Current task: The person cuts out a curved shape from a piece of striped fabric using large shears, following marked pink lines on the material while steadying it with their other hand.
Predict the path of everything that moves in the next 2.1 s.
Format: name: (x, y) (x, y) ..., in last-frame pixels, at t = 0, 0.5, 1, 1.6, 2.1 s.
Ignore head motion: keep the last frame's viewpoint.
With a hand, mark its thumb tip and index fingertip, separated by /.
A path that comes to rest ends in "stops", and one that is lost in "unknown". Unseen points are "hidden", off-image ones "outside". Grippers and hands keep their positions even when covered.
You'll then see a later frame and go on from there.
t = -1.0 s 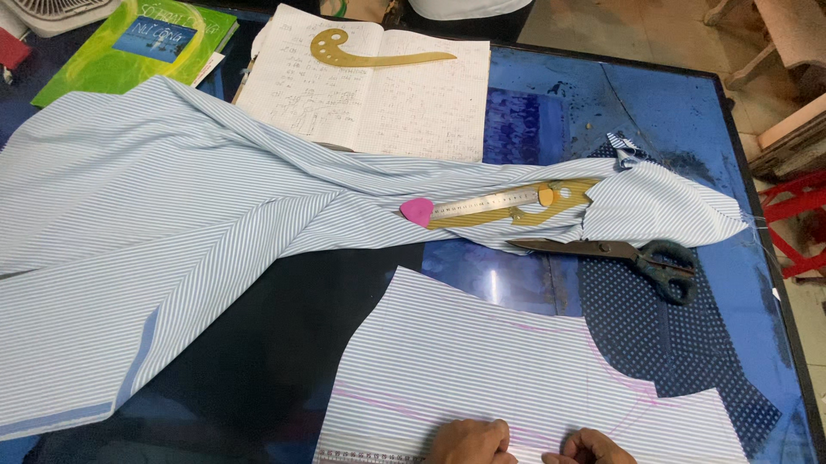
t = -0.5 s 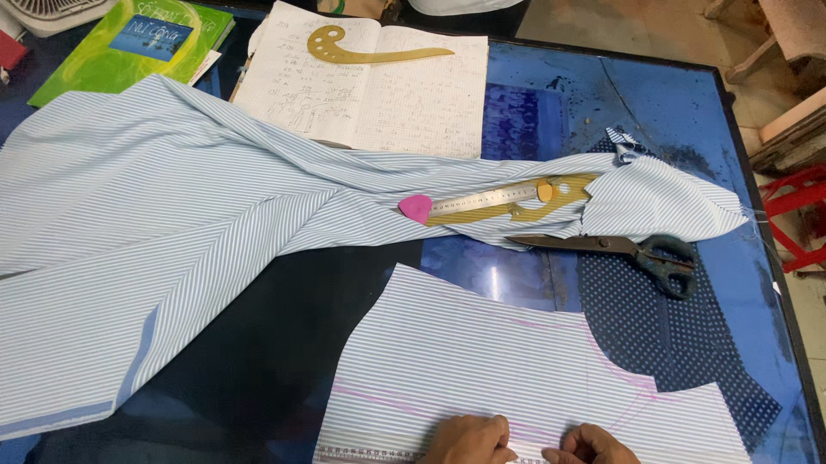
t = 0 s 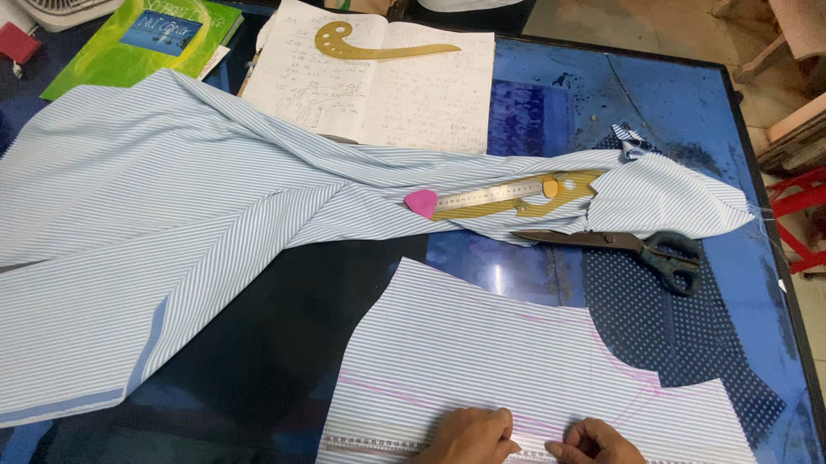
right hand: (546, 445)/(572, 452) (547, 445)/(571, 451) (546, 445)/(572, 453) (548, 442)/(568, 446) outside

